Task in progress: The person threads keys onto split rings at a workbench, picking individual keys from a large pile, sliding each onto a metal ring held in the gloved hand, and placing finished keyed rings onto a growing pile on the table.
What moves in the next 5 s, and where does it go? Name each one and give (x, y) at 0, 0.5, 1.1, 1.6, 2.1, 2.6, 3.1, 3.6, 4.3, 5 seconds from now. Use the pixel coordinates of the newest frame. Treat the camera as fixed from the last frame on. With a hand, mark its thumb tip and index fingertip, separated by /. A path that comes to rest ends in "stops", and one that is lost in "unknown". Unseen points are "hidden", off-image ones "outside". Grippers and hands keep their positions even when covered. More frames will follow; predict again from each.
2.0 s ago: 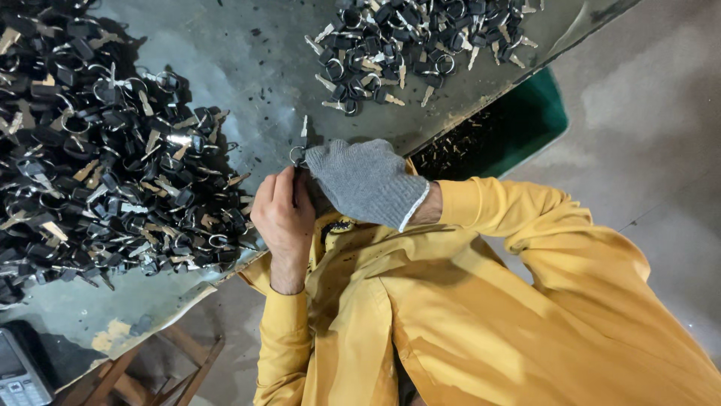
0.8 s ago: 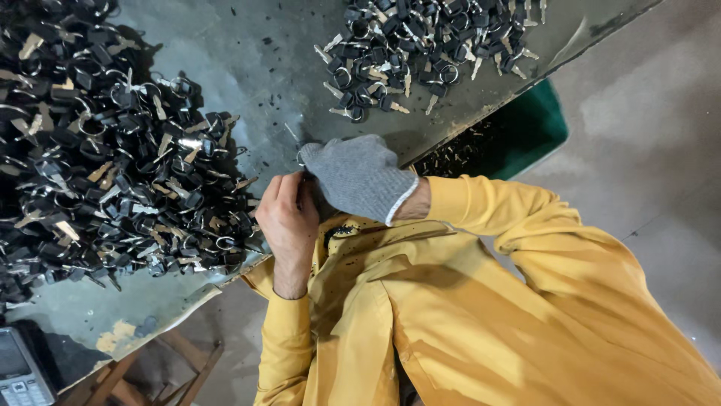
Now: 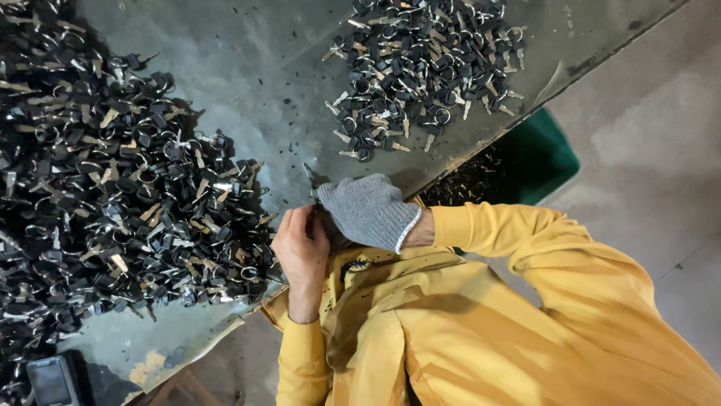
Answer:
pair of black-headed keys on a ring: (315, 193) (317, 191) (311, 193) (312, 193) (315, 189) (334, 161) (353, 130) stops
pair of black-headed keys on a ring: hidden hidden hidden hidden hidden (281, 216) (318, 211) (322, 200) stops
small knife with wrapped handle: hidden hidden hidden hidden (342, 187) (343, 158) (335, 190) (337, 205) (335, 212) (333, 218)
left hand: (313, 214)/(310, 206) (317, 217)/(317, 202) (318, 217)/(310, 204) (317, 219)/(312, 204) (307, 236)/(288, 220) (292, 215)/(282, 219) (317, 216)/(311, 199) (312, 221)/(307, 216) (316, 222)/(308, 211) (317, 224)/(311, 210)

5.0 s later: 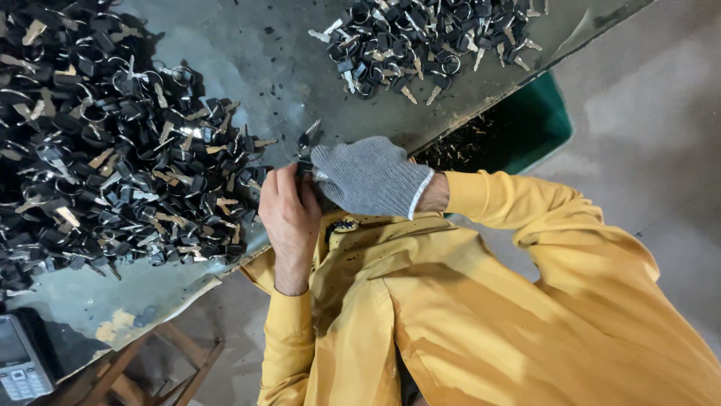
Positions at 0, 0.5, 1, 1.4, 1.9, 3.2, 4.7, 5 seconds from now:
pair of black-headed keys on a ring: (304, 155) (297, 149) (312, 151) (300, 144) (304, 147) (298, 150) (323, 150) (330, 130)
small knife with wrapped handle: (319, 175) (327, 168) (336, 161) (325, 161) hidden (326, 169) (330, 120) (326, 122)
left hand: (301, 181)/(295, 164) (299, 179)/(295, 162) (305, 166)/(295, 136) (305, 168)/(295, 157) (303, 173)/(298, 162) (304, 175)/(293, 151) (294, 173)/(274, 161) (270, 176)/(260, 171)
right hand: (326, 189)/(329, 165) (323, 186)/(328, 163) (332, 177)/(343, 153) (328, 171)/(338, 151) (322, 174)/(334, 155) (329, 183)/(342, 161) (323, 140)/(339, 117) (324, 140)/(333, 119)

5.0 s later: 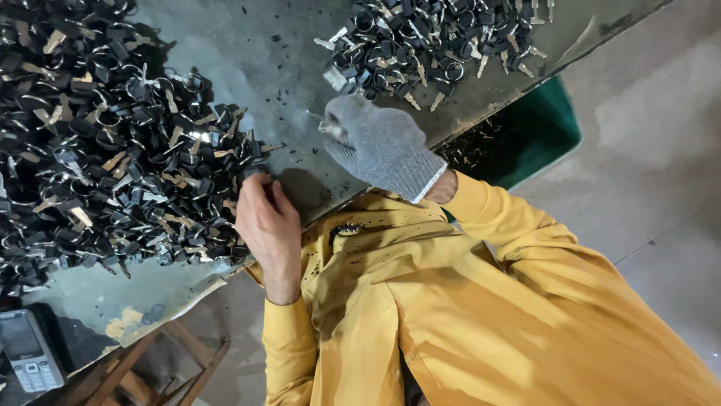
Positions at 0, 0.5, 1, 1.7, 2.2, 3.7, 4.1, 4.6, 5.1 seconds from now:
pair of black-headed keys on a ring: (335, 135) (348, 101) stops
pair of black-headed keys on a ring: (260, 176) (301, 159) (299, 161) (303, 160) (306, 175) (300, 158) stops
small knife with wrapped handle: (331, 127) (319, 168) hidden hidden (326, 176) (328, 169) hidden hidden hidden
left hand: (276, 179)/(266, 174) (299, 176)/(289, 168) (298, 183)/(296, 173) (304, 184)/(291, 167) (308, 190)/(292, 169) (306, 179)/(298, 171) (304, 185)/(301, 173) stops
right hand: (329, 145)/(338, 124) (327, 182)/(328, 158) (316, 182)/(319, 160) (324, 193)/(330, 172) (324, 192)/(335, 170) (329, 182)/(336, 157) (318, 183)/(325, 161) (323, 185)/(332, 165) (326, 190)/(338, 172)

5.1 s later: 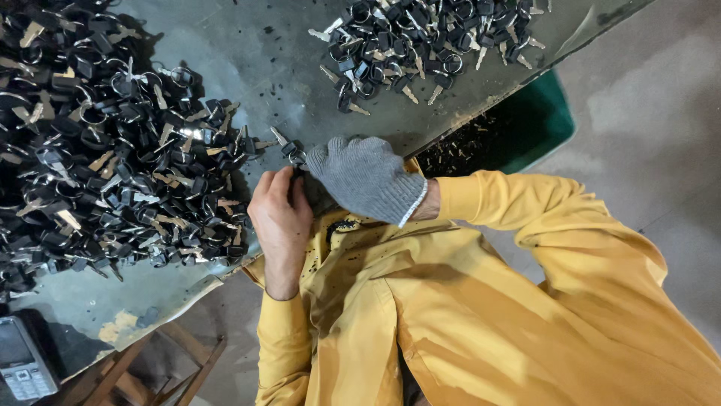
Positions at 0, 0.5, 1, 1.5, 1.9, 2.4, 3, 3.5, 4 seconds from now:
pair of black-headed keys on a ring: (295, 156) (293, 153) (296, 163) (299, 153) (314, 126) (335, 92) stops
pair of black-headed keys on a ring: (250, 147) (250, 147) (250, 147) (250, 147) (250, 157) (288, 157) (286, 160) (293, 158) (294, 166)
small knife with wrapped handle: hidden (322, 174) (321, 168) (316, 154) (319, 120) (312, 169) hidden hidden (313, 171)
left hand: (297, 181)/(292, 168) (301, 180)/(294, 156) (302, 181)/(287, 160) (303, 179)/(298, 163) (283, 163)/(275, 151) (293, 178)/(285, 170) (294, 180)/(274, 159) stops
right hand: (322, 186)/(335, 167) (326, 186)/(339, 165) (320, 180)/(332, 161) (317, 165)/(328, 145) (322, 140)/(326, 106) (319, 188)/(317, 159) (315, 190)/(316, 164) (315, 192)/(317, 169) (308, 183)/(316, 160)

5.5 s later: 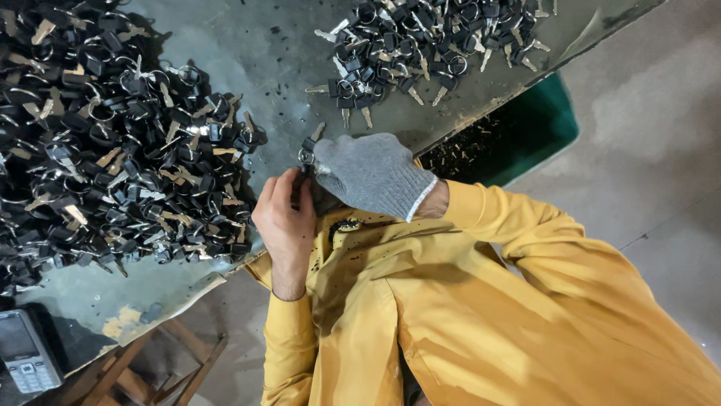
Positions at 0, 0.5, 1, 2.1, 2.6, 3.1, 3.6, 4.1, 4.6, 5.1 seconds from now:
pair of black-headed keys on a ring: (308, 157) (297, 150) (302, 157) (305, 177) (304, 151) (303, 155) (324, 102) (341, 107) stops
pair of black-headed keys on a ring: (255, 136) (255, 136) (255, 136) (255, 136) (255, 136) (255, 136) (282, 153) (300, 166) (305, 154) (304, 157)
small knife with wrapped handle: (321, 168) hidden hidden (323, 183) (322, 167) (322, 154) (322, 139) (317, 175) (319, 128) (320, 150)
left hand: (304, 181)/(295, 171) (299, 180)/(297, 171) (297, 173)/(293, 167) (302, 184)/(298, 156) (304, 177)/(297, 168) (304, 178)/(300, 169) (281, 169)/(280, 152) (293, 178)/(287, 172) stops
right hand: (324, 176)/(328, 157) (313, 180)/(320, 163) (314, 180)/(325, 161) (316, 199)/(317, 174) (321, 177)/(332, 156) (319, 169)/(331, 152) (320, 154)/(324, 125) (317, 189)/(318, 163) (319, 158)/(326, 132) (321, 187)/(325, 164)

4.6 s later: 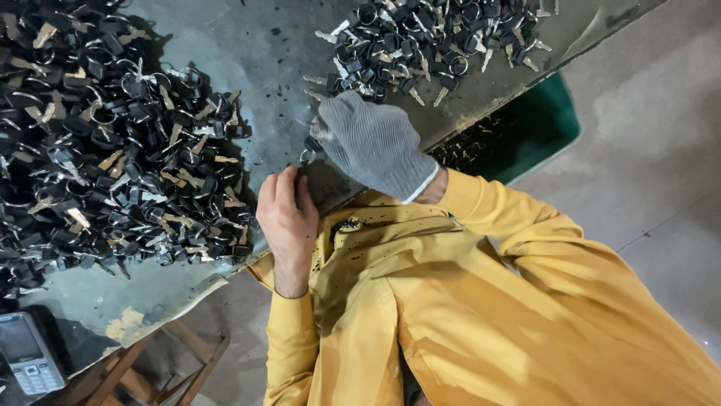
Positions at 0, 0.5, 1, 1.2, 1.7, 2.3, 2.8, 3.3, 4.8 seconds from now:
small knife with wrapped handle: (320, 130) (321, 151) (322, 170) (318, 170) (322, 172) (322, 176) (321, 179) (335, 154) (321, 181)
left hand: (299, 178)/(293, 169) (296, 181)/(289, 171) (303, 182)/(296, 172) (305, 186)/(299, 170) (306, 184)/(300, 172) (304, 182)/(297, 165) (306, 175)/(293, 152) (306, 191)/(307, 167) (301, 182)/(286, 154)
right hand: (320, 160)/(327, 134) (322, 188)/(326, 165) (331, 184)/(336, 162) (322, 184)/(328, 163) (326, 183)/(334, 163) (328, 183)/(339, 167) (321, 192)/(330, 171) (325, 176)/(327, 147) (324, 194)/(328, 172)

